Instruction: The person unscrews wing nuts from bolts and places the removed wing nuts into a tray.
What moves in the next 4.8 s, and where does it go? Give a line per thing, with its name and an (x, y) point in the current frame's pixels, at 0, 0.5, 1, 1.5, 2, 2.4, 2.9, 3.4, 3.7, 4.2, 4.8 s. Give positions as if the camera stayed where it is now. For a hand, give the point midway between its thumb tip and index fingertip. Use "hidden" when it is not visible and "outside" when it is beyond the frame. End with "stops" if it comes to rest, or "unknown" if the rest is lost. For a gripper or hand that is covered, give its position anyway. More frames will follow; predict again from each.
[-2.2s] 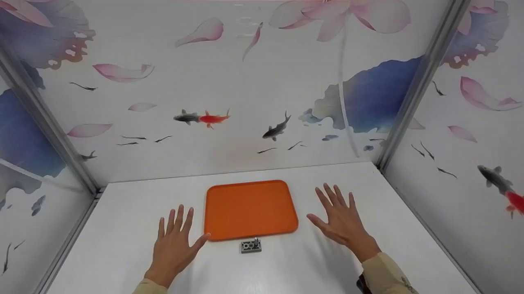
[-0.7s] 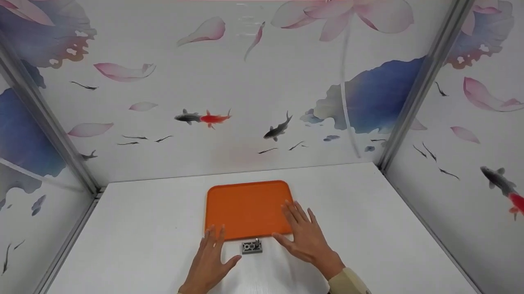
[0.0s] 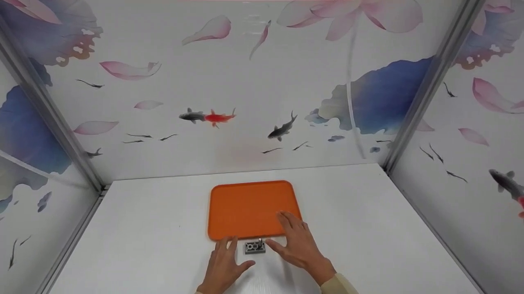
gray metal block with bolt: (255, 247) (255, 247) (255, 247) (255, 246) (254, 246) (252, 244) (253, 238) (251, 235) stops
small dark wing nut: (260, 244) (260, 244) (260, 244) (261, 243) (260, 243) (258, 241) (260, 234) (259, 231) stops
left hand: (250, 249) (255, 251) (256, 248) (259, 247) (260, 247) (258, 247) (261, 239) (260, 235) (257, 232) stops
right hand: (275, 226) (271, 230) (270, 233) (269, 237) (267, 235) (265, 234) (266, 230) (263, 227) (262, 226) stops

